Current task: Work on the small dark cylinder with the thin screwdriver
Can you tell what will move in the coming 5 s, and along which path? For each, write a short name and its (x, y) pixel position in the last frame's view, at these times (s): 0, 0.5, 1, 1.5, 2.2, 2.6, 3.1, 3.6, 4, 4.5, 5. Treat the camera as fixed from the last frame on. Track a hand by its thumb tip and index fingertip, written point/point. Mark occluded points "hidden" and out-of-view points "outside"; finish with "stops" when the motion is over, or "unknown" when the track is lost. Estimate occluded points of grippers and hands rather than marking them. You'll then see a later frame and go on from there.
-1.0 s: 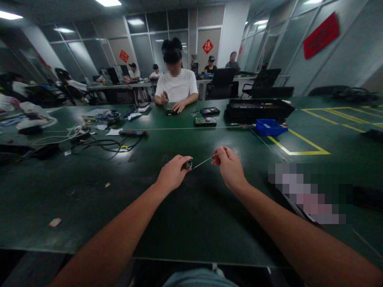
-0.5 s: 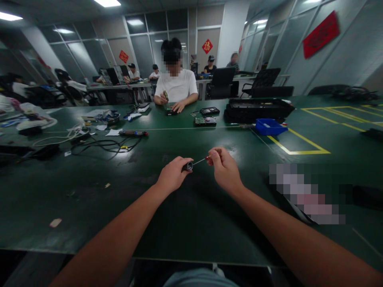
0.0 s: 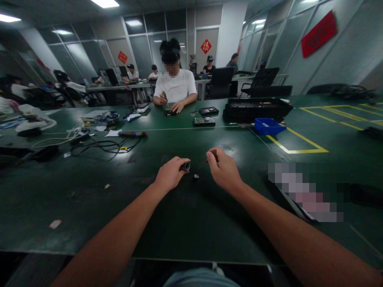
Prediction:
thin red-handled screwdriver: (206, 163) (204, 168) (200, 173) (203, 168) (204, 166) (205, 164) (213, 158) (205, 158) (205, 161) stops
small round metal insert: (196, 177) (194, 174) (193, 170) (191, 166) (192, 169) (193, 167) (186, 162) stops
left hand: (188, 170)/(191, 161) (188, 170)/(188, 160) (187, 170)/(188, 161) (194, 171)/(197, 164) (195, 173)/(199, 165) (194, 172)/(199, 164) (189, 167)/(190, 158) (190, 167)/(191, 158) (189, 168)/(191, 159) (189, 169)/(191, 161) (191, 169)/(192, 162)
right hand: (208, 153)/(207, 156) (198, 169)/(199, 171) (195, 176)/(192, 176) (195, 168)/(192, 167) (195, 167)/(196, 166) (197, 165)/(199, 163) (202, 156)/(202, 154) (206, 156)/(204, 150) (200, 159)/(209, 165) (200, 163)/(199, 159) (201, 159)/(199, 160)

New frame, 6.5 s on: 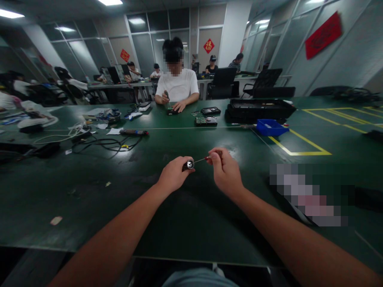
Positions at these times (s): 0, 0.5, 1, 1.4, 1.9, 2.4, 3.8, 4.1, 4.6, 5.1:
right hand: (212, 153)/(208, 154) (212, 153)/(209, 154) (211, 152)/(209, 154) (203, 158)/(213, 167) (206, 161)/(203, 162) (218, 146)/(215, 152) (206, 159)/(205, 158) (208, 156)/(206, 153) (218, 146)/(214, 152) (213, 150)/(210, 153)

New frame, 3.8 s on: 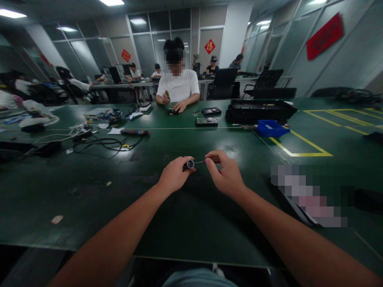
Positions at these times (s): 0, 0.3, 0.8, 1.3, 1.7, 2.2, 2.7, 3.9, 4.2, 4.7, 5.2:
thin red-handled screwdriver: (208, 160) (207, 160) (212, 157) (209, 157) (208, 160) (211, 155) (216, 157) (211, 173) (209, 173) (208, 167) (209, 165)
small round metal insert: (190, 164) (190, 163) (191, 166) (191, 165) (191, 164) (192, 164) (209, 178) hidden hidden (194, 165) (196, 167)
left hand: (194, 169)/(194, 159) (193, 168)/(194, 158) (193, 172)/(195, 161) (194, 170)/(196, 160) (194, 170)/(195, 160) (194, 168)/(197, 158) (193, 172)/(194, 161) (194, 173)/(195, 165) (195, 171)/(195, 162) (198, 170)/(200, 163) (200, 172)/(204, 164)
right hand: (207, 159)/(206, 159) (209, 156)/(207, 153) (220, 147)/(215, 152) (214, 150)/(211, 153) (208, 157)/(208, 156) (218, 147)/(213, 152) (223, 146)/(218, 153) (211, 180)/(207, 180) (207, 174)/(201, 176) (201, 167)/(197, 166) (200, 166)/(199, 162)

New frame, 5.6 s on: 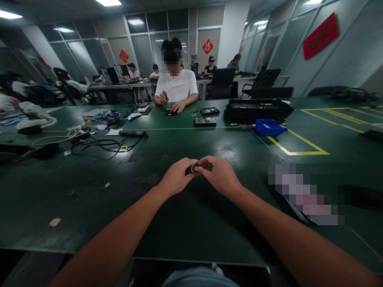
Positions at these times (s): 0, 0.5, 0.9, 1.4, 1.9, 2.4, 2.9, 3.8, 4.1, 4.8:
small dark cylinder with silver rim: (191, 169) (191, 170) (186, 163) (186, 163) (187, 164) (185, 162) (186, 163) (185, 163) (188, 166) (187, 167)
thin red-handled screwdriver: (206, 167) (206, 164) (216, 157) (207, 156) (208, 161) (206, 160) (206, 160) (205, 158) (211, 156) (207, 159)
small round metal insert: (194, 168) (194, 169) (188, 162) (188, 162) (189, 163) (187, 161) (188, 162) (188, 162) (190, 165) (190, 166)
left hand: (198, 173)/(201, 166) (197, 173)/(202, 164) (193, 167)/(193, 158) (193, 167)/(194, 158) (194, 168)/(194, 159) (192, 167)/(192, 157) (192, 168)/(193, 158) (192, 167)/(192, 158) (193, 170)/(194, 161) (192, 171)/(193, 162)
right hand: (197, 168)/(197, 166) (197, 167)/(202, 163) (206, 153)/(206, 159) (212, 152)/(208, 150) (206, 154)/(217, 166) (204, 161)/(203, 159) (205, 157)/(202, 148) (206, 155)/(206, 153) (217, 146)/(214, 152) (211, 152)/(208, 155)

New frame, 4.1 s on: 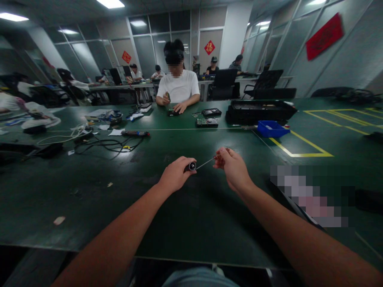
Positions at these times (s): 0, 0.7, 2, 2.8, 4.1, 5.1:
thin red-handled screwdriver: (214, 158) (209, 161) (220, 154) hidden (207, 168) (210, 156)
small round metal insert: (193, 166) (192, 167) (220, 190) hidden (195, 170) (190, 163)
left hand: (195, 172)/(197, 162) (194, 172)/(195, 163) (193, 174)/(196, 165) (193, 175)/(196, 166) (200, 176)/(202, 168) (195, 169)/(195, 160)
right hand: (220, 147)/(216, 154) (214, 154)/(211, 157) (213, 152)/(213, 159) (225, 187)/(228, 183) (199, 169)/(197, 165) (217, 150)/(212, 148)

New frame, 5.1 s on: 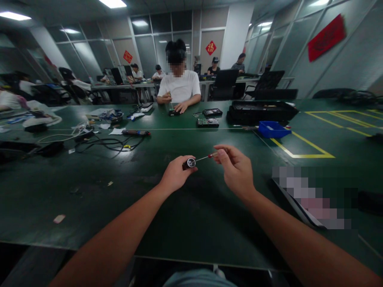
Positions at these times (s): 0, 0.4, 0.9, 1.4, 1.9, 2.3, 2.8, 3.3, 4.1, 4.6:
thin red-handled screwdriver: (211, 155) (210, 157) (211, 163) (211, 163) (210, 163) (210, 163) (215, 158) (211, 158) (208, 163) (214, 158)
right hand: (219, 150)/(214, 147) (214, 153)/(211, 151) (206, 159)/(216, 168) (210, 164)/(207, 164) (209, 160)/(205, 159) (211, 159)/(208, 152) (223, 148)/(219, 153) (216, 151)/(213, 153) (209, 159)/(206, 162) (220, 147)/(216, 154)

